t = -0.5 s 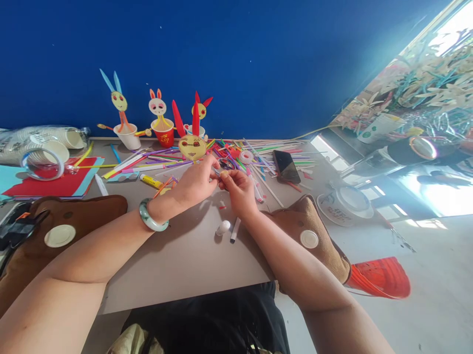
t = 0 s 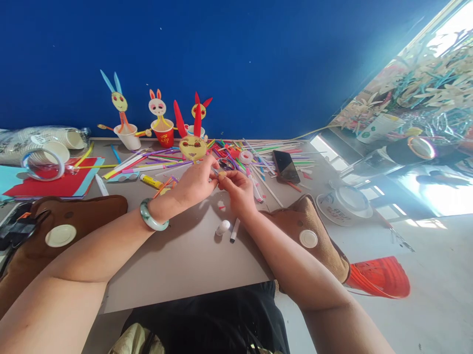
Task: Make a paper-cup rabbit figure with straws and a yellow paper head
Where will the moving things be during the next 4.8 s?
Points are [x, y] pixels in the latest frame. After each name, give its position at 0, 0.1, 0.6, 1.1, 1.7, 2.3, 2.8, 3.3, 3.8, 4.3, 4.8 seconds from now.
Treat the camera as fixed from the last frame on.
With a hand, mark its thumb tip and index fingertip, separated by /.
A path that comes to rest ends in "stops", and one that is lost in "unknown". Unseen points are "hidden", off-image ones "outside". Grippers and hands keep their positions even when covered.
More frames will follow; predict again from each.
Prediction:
white paper-cup rabbit with yellow head, long red ears and purple straws: [194, 154] [194, 154] [193, 155] [194, 156] [203, 158] [200, 172] stops
left hand: [215, 179]/[218, 169] [215, 179]/[218, 168] [214, 179]/[218, 168] [215, 180]/[219, 169] [213, 183]/[221, 171] [221, 169]/[221, 169] [193, 180]/[182, 193] [158, 240]/[191, 257] [179, 271]/[193, 264] [119, 235]/[124, 239] [136, 224]/[139, 230]
right hand: [219, 174]/[222, 177] [217, 176]/[223, 176] [218, 175]/[222, 177] [218, 175]/[222, 178] [223, 182]/[227, 168] [249, 168]/[248, 162] [277, 194]/[286, 186] [188, 323]/[203, 306] [188, 291]/[190, 277] [167, 258]/[165, 252] [171, 257]/[170, 241]

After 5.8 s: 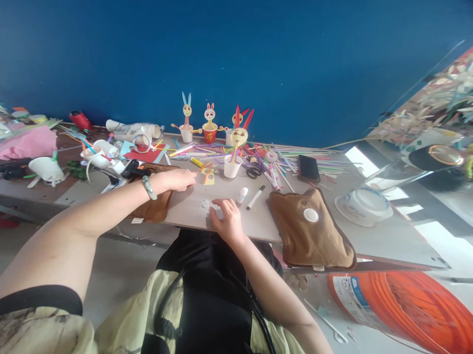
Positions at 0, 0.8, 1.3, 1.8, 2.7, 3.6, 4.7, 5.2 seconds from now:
white glue stick: [242, 196] [242, 196] [242, 196] [242, 196] [242, 196] [242, 196] [235, 215] [233, 219]
small yellow paper oval: hidden hidden hidden [185, 188] [193, 224] [212, 205] [222, 203] [222, 203]
left hand: [185, 184]/[186, 190] [182, 185]/[188, 183] [181, 186]/[190, 179] [181, 183]/[188, 178] [182, 223]/[182, 225] [210, 206]/[210, 207] [219, 205]/[219, 208] [223, 205]/[216, 207]
right hand: [212, 208]/[209, 205] [242, 203]/[238, 203] [189, 202]/[190, 196] [182, 200]/[184, 191] [198, 229]/[194, 230] [236, 209]/[248, 207] [235, 220]/[237, 212] [232, 219]/[234, 214]

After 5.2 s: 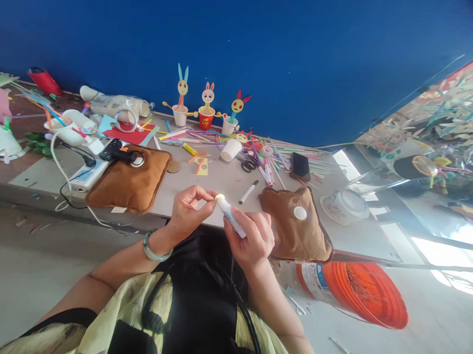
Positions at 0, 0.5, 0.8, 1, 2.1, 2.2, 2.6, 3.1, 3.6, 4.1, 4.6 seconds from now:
white glue stick: [231, 216] [232, 217] [237, 217] [239, 224] [244, 225] [242, 228] [231, 221] [246, 224] [237, 217] stops
left hand: [219, 200]/[211, 201] [220, 199]/[213, 194] [218, 199]/[212, 192] [220, 197]/[214, 191] [216, 198]/[214, 188] [217, 198]/[215, 187] [218, 204]/[218, 193] [216, 202]/[215, 189] [218, 210]/[220, 196] [216, 208]/[218, 195] [221, 209]/[221, 195]
right hand: [228, 215]/[232, 210] [229, 216]/[232, 211] [234, 214]/[236, 210] [232, 220]/[238, 212] [236, 220]/[242, 215] [234, 224]/[240, 216] [228, 219]/[230, 214] [240, 221]/[243, 217] [238, 215]/[231, 220] [240, 215]/[236, 215] [236, 217]/[232, 216]

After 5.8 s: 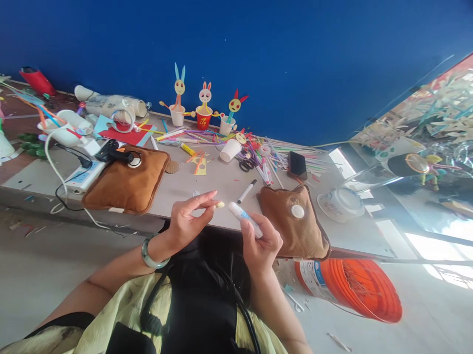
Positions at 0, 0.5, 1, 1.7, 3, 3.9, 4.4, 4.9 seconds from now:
white glue stick: [245, 218] [243, 216] [239, 217] [225, 221] [223, 224] [229, 223] [225, 223] [223, 225]
left hand: [214, 207]/[218, 190] [214, 206]/[215, 190] [216, 202]/[213, 187] [213, 195]/[216, 191] [214, 201]/[213, 196] stops
right hand: [242, 217]/[239, 215] [241, 216]/[239, 214] [236, 219]/[237, 214] [223, 221]/[224, 215] [220, 224]/[222, 219] [226, 223]/[230, 222] [221, 224]/[225, 218] [221, 225]/[222, 220]

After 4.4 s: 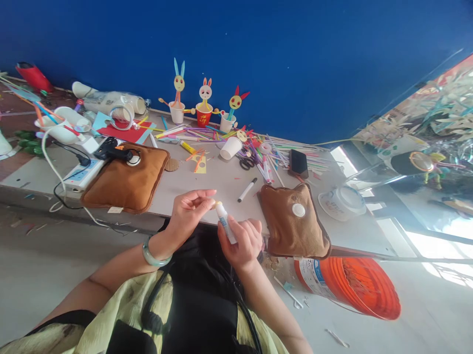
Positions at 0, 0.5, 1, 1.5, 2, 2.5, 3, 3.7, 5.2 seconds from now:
white glue stick: [225, 222] [223, 224] [223, 225] [219, 220] [249, 213] [252, 197] [247, 169] stops
small yellow paper oval: [217, 205] [217, 202] [216, 202] [217, 199] [205, 192] [199, 190] [218, 153] [227, 156] [273, 155]
left hand: [216, 199]/[215, 193] [216, 198]/[216, 191] [216, 197]/[215, 190] [215, 195]/[215, 189] [202, 187]/[201, 179] [200, 183]/[201, 174] [223, 149]/[223, 145] [233, 151]/[231, 150] [245, 147]/[230, 141]
right hand: [221, 223]/[225, 217] [221, 224]/[222, 219] [221, 223]/[220, 221] [219, 222]/[217, 218] [248, 212]/[251, 205] [243, 203]/[243, 199] [242, 172]/[243, 172] [252, 166]/[250, 162] [277, 157]/[275, 160]

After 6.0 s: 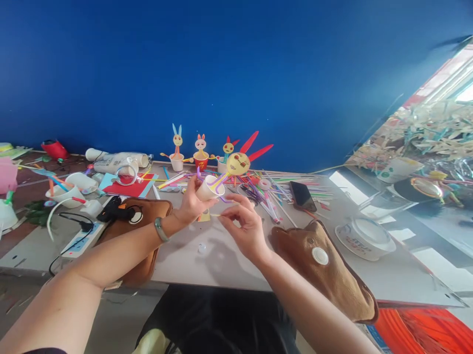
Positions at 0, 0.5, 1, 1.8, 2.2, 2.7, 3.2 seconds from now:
white paper-cup rabbit with yellow head, long red ears and purple straws: [220, 181] [219, 186] [223, 186] [220, 194] [219, 196] stops
small yellow paper oval: [215, 215] [204, 205] [207, 207] [215, 206] [216, 206] [216, 201] [219, 199]
left hand: [218, 200]/[203, 177] [216, 206]/[206, 181] [201, 183]/[200, 183] [209, 193]/[205, 193] stops
right hand: [221, 217]/[222, 219] [207, 206]/[208, 208] [214, 207]/[214, 210] [217, 205]/[221, 208] [218, 205]/[222, 207] [218, 200]/[223, 203] [220, 198]/[226, 201]

